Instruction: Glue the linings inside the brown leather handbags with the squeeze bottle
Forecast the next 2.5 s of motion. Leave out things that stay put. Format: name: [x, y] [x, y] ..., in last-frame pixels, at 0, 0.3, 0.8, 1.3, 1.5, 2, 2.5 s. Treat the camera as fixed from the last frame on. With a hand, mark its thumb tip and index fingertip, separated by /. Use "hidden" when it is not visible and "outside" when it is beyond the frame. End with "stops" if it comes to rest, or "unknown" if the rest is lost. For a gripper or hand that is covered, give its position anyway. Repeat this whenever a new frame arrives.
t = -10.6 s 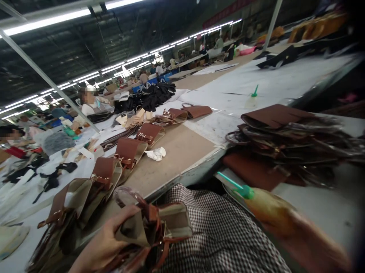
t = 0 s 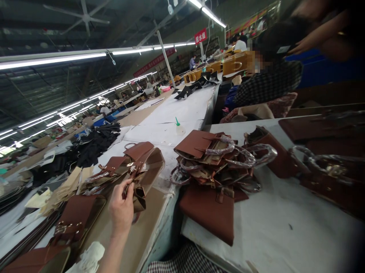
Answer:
brown leather handbag with olive lining: [144, 176] [143, 185] [127, 227] hidden hidden hidden hidden
left hand: [132, 184]/[131, 181] [132, 196]/[133, 192] [112, 214]/[113, 209] unknown

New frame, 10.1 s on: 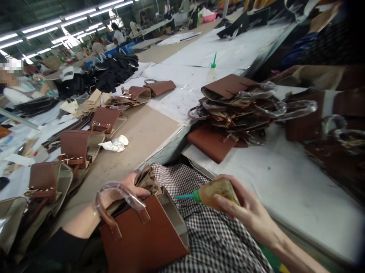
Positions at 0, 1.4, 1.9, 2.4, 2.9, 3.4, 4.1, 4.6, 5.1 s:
brown leather handbag with olive lining: [144, 227] [146, 233] [146, 231] [148, 230] [149, 229] [150, 233] [148, 238] stops
amber glue squeeze bottle with green nozzle: [217, 193] [205, 196] [206, 205] [207, 199] [210, 194] [205, 198] [207, 209] [212, 224] [210, 232]
right hand: [214, 189]/[213, 182] [198, 199]/[199, 187] [200, 209]/[201, 199] [202, 193]/[206, 195] [207, 192]/[209, 186] [201, 197]/[202, 190] [202, 202]/[206, 204] [206, 215]/[210, 221] [203, 224]/[206, 229]

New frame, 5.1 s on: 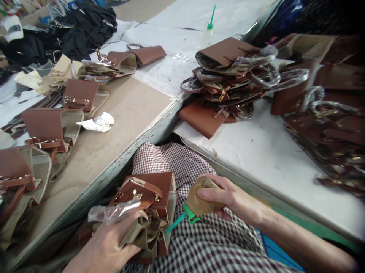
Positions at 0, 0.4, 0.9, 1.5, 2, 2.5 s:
brown leather handbag with olive lining: [145, 211] [145, 210] [146, 207] [147, 207] [129, 200] [100, 243]
amber glue squeeze bottle with green nozzle: [204, 196] [205, 185] [206, 187] [208, 181] [210, 180] [163, 200]
left hand: [136, 234]/[146, 215] [135, 233]/[147, 214] [144, 229]/[149, 215] [146, 227]/[152, 215] [121, 212]/[118, 197] [64, 218]/[83, 208]
right hand: [197, 191]/[199, 194] [199, 181]/[204, 183] [202, 181]/[205, 183] [201, 179]/[204, 174] [210, 172]/[202, 174] [159, 214]/[158, 174]

